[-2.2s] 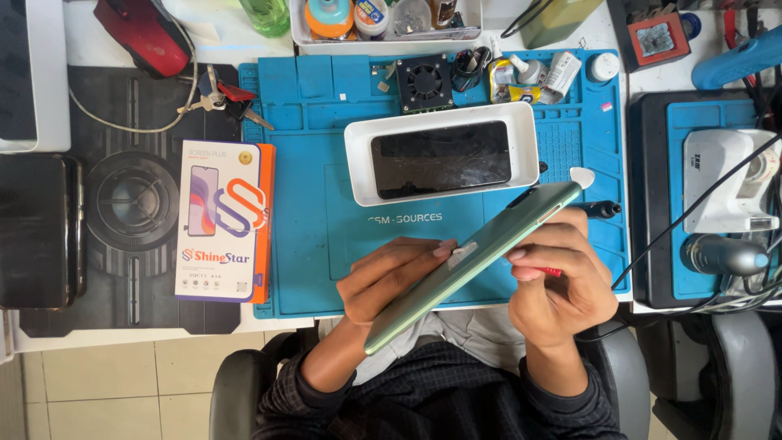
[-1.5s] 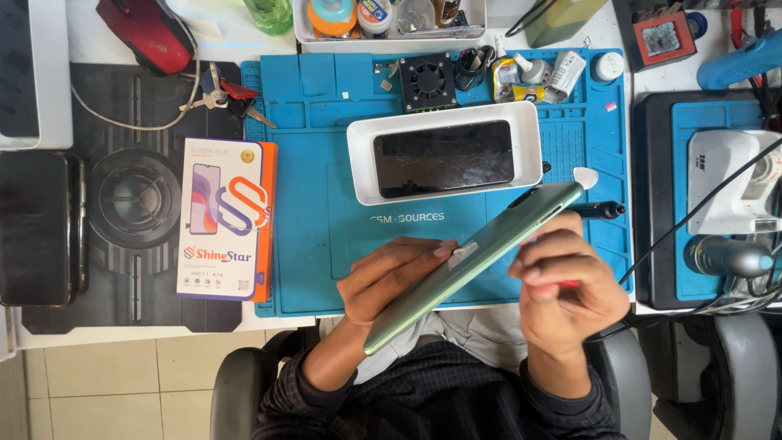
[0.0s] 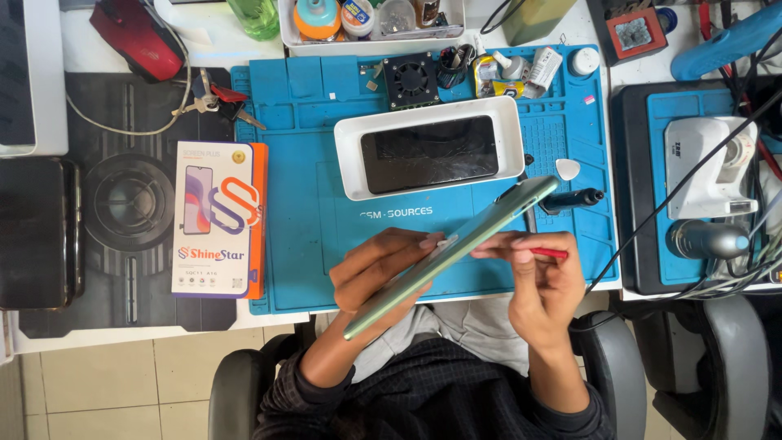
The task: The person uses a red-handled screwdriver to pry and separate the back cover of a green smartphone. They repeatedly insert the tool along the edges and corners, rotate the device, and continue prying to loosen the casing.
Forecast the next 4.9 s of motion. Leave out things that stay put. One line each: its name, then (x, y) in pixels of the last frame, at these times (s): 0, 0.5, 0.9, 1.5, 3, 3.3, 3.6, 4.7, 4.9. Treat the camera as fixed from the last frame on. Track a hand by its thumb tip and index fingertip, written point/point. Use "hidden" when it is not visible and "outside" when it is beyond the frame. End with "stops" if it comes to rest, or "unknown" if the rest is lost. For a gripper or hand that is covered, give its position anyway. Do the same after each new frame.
green smartphone: (452, 254) (465, 277) (498, 295) (513, 295) (531, 282) (533, 285) (521, 272) (499, 226) (508, 239)
red-handled screwdriver: (538, 252) (533, 248) (552, 262) (584, 287) hidden hidden hidden (558, 258) (550, 257)
left hand: (441, 271)/(430, 245) (444, 284)/(434, 258) (465, 308)/(458, 272) (480, 311)/(472, 272) (492, 283)/(487, 250) (491, 283)/(483, 253) (483, 277)/(475, 244) (472, 233)/(473, 224) (477, 236)/(475, 215)
right hand: (520, 250)/(518, 242) (515, 249)/(507, 243) (555, 256)/(546, 252) (543, 286)/(551, 272) (511, 259)/(524, 254) (517, 257)/(525, 253) (524, 248)/(541, 237) (514, 249)/(533, 247) (506, 252)/(526, 244)

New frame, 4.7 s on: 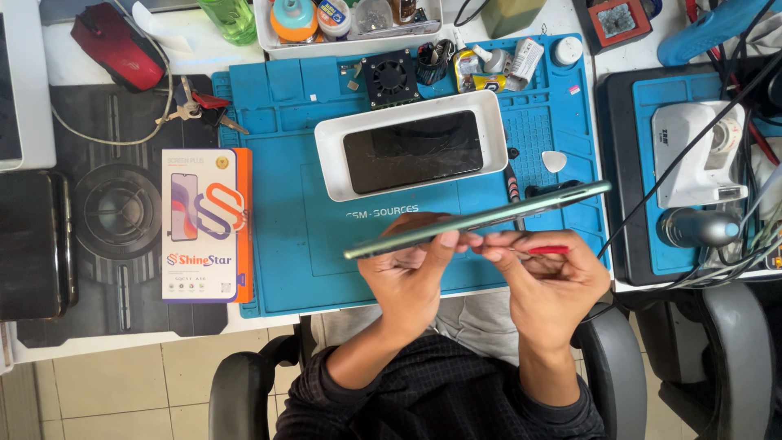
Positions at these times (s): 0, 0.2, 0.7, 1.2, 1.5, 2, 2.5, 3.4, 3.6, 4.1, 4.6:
green smartphone: (477, 221) (487, 234) (473, 211) (443, 188) (468, 190) (482, 185) stops
red-handled screwdriver: (540, 251) (532, 250) (479, 259) (509, 261) (686, 219) (655, 181) (647, 182) (686, 192) (658, 182) (639, 180) (650, 177)
left hand: (450, 229)/(451, 220) (456, 232)/(453, 211) (451, 221)/(447, 198) (436, 199)/(427, 181) (454, 209)/(446, 193) (472, 206)/(465, 204) (468, 201)/(460, 200) (468, 213)/(457, 210) stops
right hand: (496, 244)/(515, 241) (488, 247)/(508, 238) (451, 257)/(470, 240) (475, 258)/(495, 239) (645, 190)/(730, 191) (650, 171)/(694, 178) (640, 174)/(681, 182) (666, 185)/(711, 186) (647, 172)/(686, 175) (631, 168)/(667, 169) (633, 169)/(672, 165)

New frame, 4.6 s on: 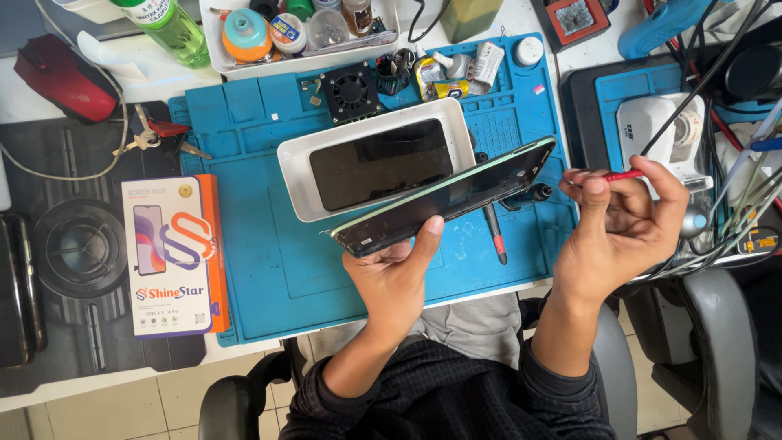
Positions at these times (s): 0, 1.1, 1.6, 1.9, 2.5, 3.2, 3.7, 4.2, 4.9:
green smartphone: (444, 198) (443, 199) (443, 198) (445, 199) (426, 196) (428, 163) (588, 255) (610, 226) (382, 236)
red-handled screwdriver: (612, 177) (620, 181) (604, 184) (616, 175) (579, 236) (514, 243) (655, 304) outside (482, 253)
black glue tube: (527, 197) (527, 197) (527, 197) (527, 197) (527, 197) (527, 197) hidden hidden (404, 198)
slim black and red pry knife: (492, 224) (492, 224) (492, 224) (492, 224) (492, 224) (492, 224) (635, 305) (767, 379) (468, 302)
left hand: (434, 222)/(422, 220) (435, 222)/(424, 222) (436, 222)/(424, 222) (437, 224)/(425, 224) (424, 230)/(411, 229) (429, 207)/(420, 196) (543, 263)/(551, 238) (583, 238)/(575, 211) (384, 243)/(403, 223)
right hand: (595, 171)/(633, 164) (604, 172)/(639, 168) (592, 175)/(630, 173) (602, 169)/(637, 160) (583, 235)/(586, 234) (484, 234)/(507, 226) (576, 314)/(591, 295) (767, 371)/(772, 373) (460, 279)/(461, 265)

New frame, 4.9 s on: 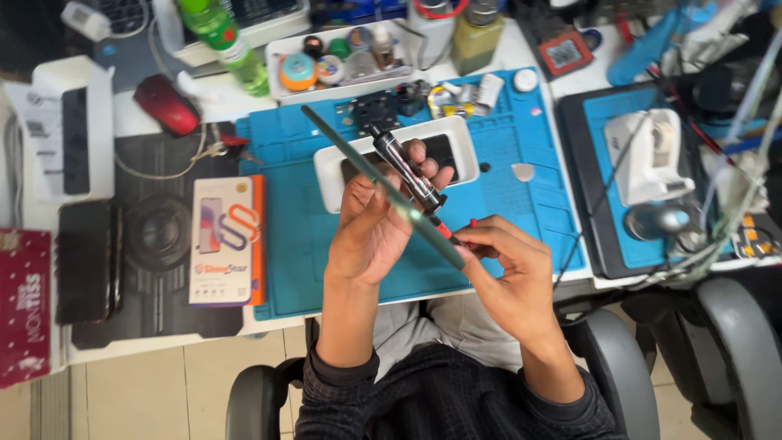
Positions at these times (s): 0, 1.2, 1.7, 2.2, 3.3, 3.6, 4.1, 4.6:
green smartphone: (384, 185) (372, 287) (387, 286) (381, 291) (518, 225) (502, 233) (506, 250) (498, 255)
red-handled screwdriver: (473, 225) (435, 265) hidden hidden hidden hidden (533, 185) (511, 196)
black glue tube: (406, 169) (381, 214) (393, 212) (389, 216) (477, 195) (464, 203) (476, 214) (475, 220)
slim black and red pry knife: (446, 232) hidden hidden hidden (560, 151) (531, 140) (538, 151) (538, 151)
left hand: (385, 190)/(400, 176) (361, 273)/(377, 258) (395, 266)/(389, 258) (375, 273)/(387, 264) (500, 228)/(505, 216) (487, 235)/(484, 228) (493, 248)/(497, 237) (486, 257)/(494, 244)
right hand: (454, 248)/(455, 234) (424, 275)/(439, 272) (431, 275)/(440, 268) (429, 276)/(441, 270) (571, 183)/(579, 168) (532, 161)/(541, 143) (530, 191)/(552, 158) (509, 197)/(519, 180)

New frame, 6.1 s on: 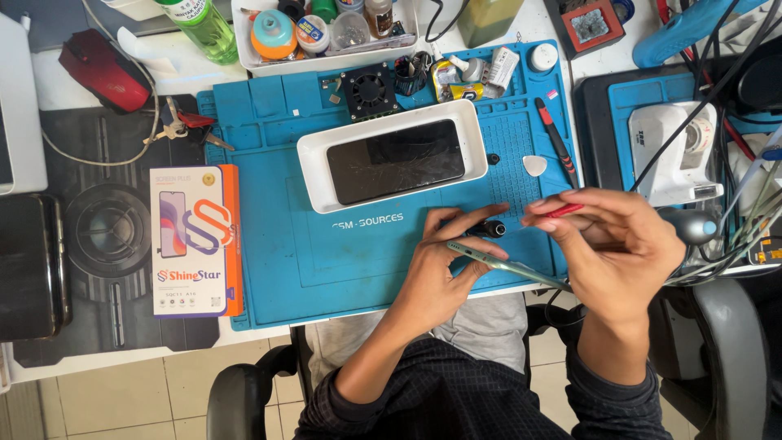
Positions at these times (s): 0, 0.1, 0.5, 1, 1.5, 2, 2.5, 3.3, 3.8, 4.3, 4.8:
green smartphone: (512, 268) (512, 268) (517, 271) (477, 304) (316, 220) (364, 233) (362, 238) stops
red-handled screwdriver: (558, 213) (563, 213) (610, 214) (728, 254) (464, 259) (437, 208) stops
left hand: (497, 267)/(507, 258) (498, 269)/(508, 260) (498, 268)/(506, 260) (452, 304)/(455, 293) (310, 237)/(310, 218) (337, 232)/(337, 225) (331, 246)/(338, 226) (333, 248)/(340, 225) (335, 244)/(339, 227) (338, 237)/(341, 228) (340, 239)/(341, 228)
right hand: (551, 214)/(572, 191) (556, 215)/(578, 194) (606, 213)/(624, 200) (717, 276)/(728, 264) (435, 256)/(454, 250) (408, 205)/(432, 205) (409, 205)/(433, 209) stops

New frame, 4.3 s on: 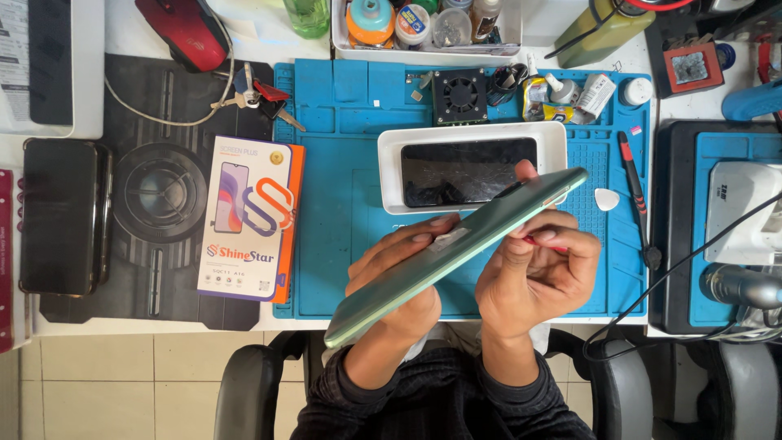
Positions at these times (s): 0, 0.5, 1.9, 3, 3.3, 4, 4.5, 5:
green smartphone: (456, 254) (459, 257) (439, 239) (438, 237) (435, 221) (451, 216) (443, 211) (442, 212)
red-handled screwdriver: (545, 244) (545, 246) (544, 265) (549, 266) (562, 264) (676, 272) (647, 274) (642, 272)
left hand: (425, 248)/(426, 236) (430, 252)/(428, 237) (424, 258)/(421, 243) (425, 259)/(415, 242) (418, 251)/(404, 238) (434, 241)/(417, 236) (433, 239)/(420, 230) (430, 237)/(416, 226)
right hand: (517, 234)/(540, 242) (516, 234)/(540, 242) (523, 253)/(548, 258) (529, 252)/(556, 258) (534, 252)/(560, 254) (665, 268)/(684, 256) (627, 271)/(656, 257) (625, 268)/(651, 257)

